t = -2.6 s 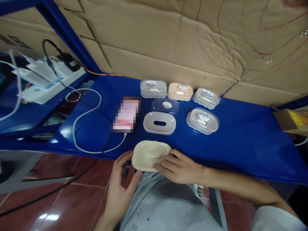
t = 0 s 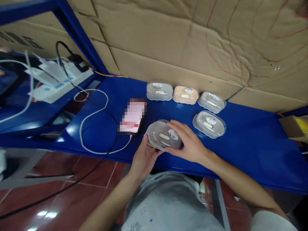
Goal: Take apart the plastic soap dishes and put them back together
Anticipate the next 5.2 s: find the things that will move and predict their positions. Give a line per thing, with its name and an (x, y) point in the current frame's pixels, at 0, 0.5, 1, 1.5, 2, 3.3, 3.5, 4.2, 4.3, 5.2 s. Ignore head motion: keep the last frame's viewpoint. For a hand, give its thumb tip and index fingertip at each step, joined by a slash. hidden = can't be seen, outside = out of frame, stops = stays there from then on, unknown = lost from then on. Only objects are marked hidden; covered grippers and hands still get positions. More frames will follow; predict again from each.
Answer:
gray slotted soap dish shell: (163, 137) (163, 137) (163, 137) (162, 140) (163, 142) (166, 138) (166, 137) (165, 139) (164, 140) (163, 149)
clear lid with sticker: (167, 134) (166, 135) (165, 135) (165, 143) (166, 147) (169, 137) (169, 136) (169, 140) (167, 142) (166, 153)
left hand: (147, 132)/(158, 128) (146, 135)/(157, 127) (148, 139)/(153, 127) (152, 152)/(151, 135) (166, 160)/(153, 142) (151, 141)/(156, 130) (150, 140)/(156, 129) (148, 145)/(156, 134) (153, 156)/(153, 136) (167, 169)/(154, 142)
right hand: (166, 148)/(167, 123) (164, 154)/(167, 128) (166, 154)/(169, 128) (169, 154)/(169, 141) (170, 155)/(165, 154) (166, 155)/(171, 126) (166, 155)/(171, 126) (168, 156)/(175, 132) (168, 155)/(172, 135) (167, 170)/(166, 145)

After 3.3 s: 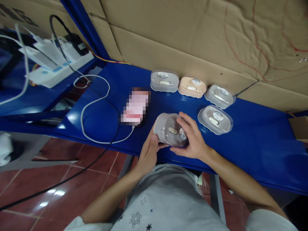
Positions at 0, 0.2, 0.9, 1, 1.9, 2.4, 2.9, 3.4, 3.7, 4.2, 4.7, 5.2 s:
gray soap dish with clear lid: (216, 120) (216, 120) (216, 120) (216, 120) (216, 120) (216, 120) (216, 120) (228, 121) (253, 121) stops
gray slotted soap dish shell: (170, 131) (170, 130) (169, 132) (167, 134) (166, 142) (165, 139) (174, 132) (189, 124) (207, 124) (223, 116) stops
clear lid with sticker: (173, 130) (173, 130) (173, 134) (170, 135) (168, 147) (167, 143) (176, 129) (189, 121) (208, 121) (224, 113) stops
peach slotted soap dish shell: (193, 88) (193, 88) (193, 88) (193, 88) (193, 88) (193, 88) (193, 88) (193, 88) (193, 88) (193, 88) (182, 122) (179, 136)
clear lid with sticker: (193, 85) (193, 85) (193, 85) (193, 85) (193, 85) (193, 85) (193, 85) (193, 85) (193, 85) (193, 85) (182, 120) (187, 104)
left hand: (155, 134)/(160, 123) (153, 132)/(159, 121) (152, 137)/(160, 127) (156, 150)/(157, 128) (170, 163)/(158, 134) (167, 156)/(156, 130) (171, 142)/(160, 122) (184, 133)/(177, 112) (201, 136)/(198, 110) (175, 144)/(180, 131) (172, 144)/(171, 124) (172, 146)/(170, 122)
right hand: (169, 149)/(177, 119) (169, 148)/(177, 119) (171, 149)/(181, 125) (171, 149)/(178, 129) (170, 163)/(170, 139) (169, 153)/(165, 139) (175, 147)/(172, 122) (222, 126)/(218, 119) (203, 135)/(201, 119) (193, 106)/(195, 88) (182, 131)/(182, 116) (183, 113)/(186, 99)

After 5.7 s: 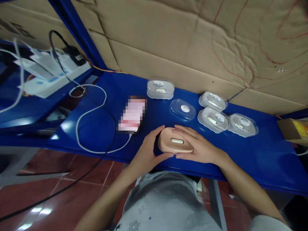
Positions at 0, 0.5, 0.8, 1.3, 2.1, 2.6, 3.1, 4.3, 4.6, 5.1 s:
gray slotted soap dish shell: (213, 121) (213, 121) (213, 121) (212, 125) (206, 147) (209, 156) (211, 141) (206, 133) stops
cream soap dish base: hidden hidden hidden hidden (209, 148) (213, 157) (207, 159) (200, 163) stops
clear lid with sticker: (214, 118) (214, 118) (214, 118) (213, 123) (208, 116) stops
peach slotted soap dish shell: (176, 141) (175, 125) (172, 120) (172, 120) (172, 120) (172, 120) (172, 120) (172, 120) (172, 119) (165, 136)
cream soap dish base: (177, 142) (164, 152) (165, 149) (162, 140) (162, 140) (162, 140) (162, 140) (159, 146) stops
left hand: (171, 154)/(162, 127) (154, 162)/(158, 145) (159, 162)/(167, 154) (171, 164)/(180, 157) (190, 169)/(202, 162) (198, 171)/(194, 145) (187, 168)/(202, 155) (154, 156)/(151, 141) (157, 154)/(156, 140) (149, 136)/(163, 130)
right hand: (178, 159)/(172, 131) (171, 138)/(171, 121) (184, 121)/(185, 106) (211, 135)/(214, 117) (205, 158)/(202, 132) (210, 173)/(205, 146) (209, 152)/(210, 134) (173, 166)/(170, 161) (176, 133)/(173, 124) (173, 154)/(168, 147)

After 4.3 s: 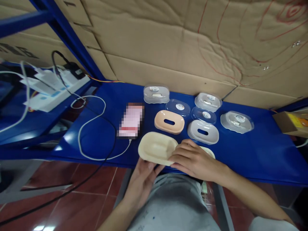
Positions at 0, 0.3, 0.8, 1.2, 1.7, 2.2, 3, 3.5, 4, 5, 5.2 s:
gray slotted soap dish shell: (203, 132) (203, 132) (203, 132) (203, 132) (203, 132) (203, 132) (203, 132) (203, 132) (203, 132) (179, 148) (181, 148)
cream soap dish base: (207, 153) (207, 153) (207, 153) (207, 153) (207, 153) (207, 153) (207, 153) (197, 156) (181, 154) (177, 149) (178, 149)
clear lid with sticker: (204, 116) (204, 116) (204, 116) (204, 116) (204, 116) (204, 116) (204, 116) (204, 116) (204, 116) (201, 116) (196, 125)
peach slotted soap dish shell: (169, 122) (169, 122) (163, 138) (162, 137) (162, 137) (161, 137) (181, 102) stops
clear lid with sticker: (178, 107) (178, 107) (178, 107) (178, 107) (166, 125) (163, 135) (182, 99) stops
cream soap dish base: (158, 148) (157, 150) (159, 149) (162, 138) (162, 138) hidden hidden hidden hidden hidden hidden
left hand: (153, 159)/(150, 144) (156, 157)/(155, 143) (147, 139)/(161, 133) (153, 138)/(158, 129) (142, 135)/(161, 128) (147, 135)/(163, 129) (159, 141)/(168, 134) (167, 147)/(172, 140) (169, 145)/(180, 141) (164, 141)/(172, 134) (164, 139)/(172, 135)
right hand: (172, 167)/(169, 162) (174, 135)/(170, 127) (171, 154)/(166, 148) (173, 126)/(169, 117) (165, 138)/(165, 113) (163, 152)/(161, 124) (185, 109)/(185, 96) (192, 173)/(187, 156) (177, 183)/(172, 159) (198, 128)/(201, 114) (195, 134)/(198, 118)

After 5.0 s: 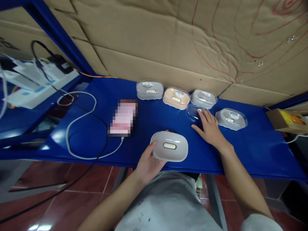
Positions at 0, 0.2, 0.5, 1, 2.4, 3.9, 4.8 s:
gray slotted soap dish shell: (169, 146) (171, 146) (170, 147) (170, 147) (172, 168) (179, 144) (197, 111)
clear lid with sticker: (196, 114) (190, 122) (172, 145) (172, 146) (177, 169) (181, 143) (198, 108)
left hand: (157, 139)/(166, 132) (157, 136)/(166, 132) (156, 135)/(168, 133) (155, 136)/(167, 131) (174, 205)/(178, 145) (135, 134)/(124, 115) (186, 131)/(192, 123)
right hand: (192, 125)/(196, 111) (189, 131)/(193, 115) (176, 160)/(178, 134) (171, 163)/(174, 139) (172, 181)/(186, 149) (178, 156)/(178, 144) (201, 119)/(199, 109)

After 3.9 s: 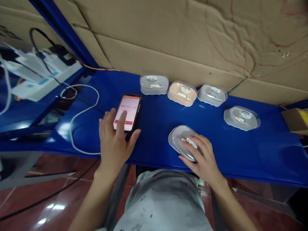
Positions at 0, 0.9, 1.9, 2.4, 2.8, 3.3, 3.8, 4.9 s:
gray slotted soap dish shell: (184, 143) (204, 108) stops
clear lid with sticker: (186, 142) (206, 105) stops
left hand: (139, 131)/(127, 111) (192, 130)/(199, 121) (193, 136)/(196, 114) (194, 146)/(197, 142) (196, 157)/(199, 145) (197, 156)/(198, 151) (204, 165)/(201, 164) (197, 140)/(199, 140)
right hand: (182, 155)/(183, 143) (209, 117)/(208, 106) (206, 132)/(199, 133) (198, 142)/(195, 132) (197, 138)/(197, 141) (192, 149)/(200, 150) (194, 147)/(204, 154) (202, 125)/(196, 130)

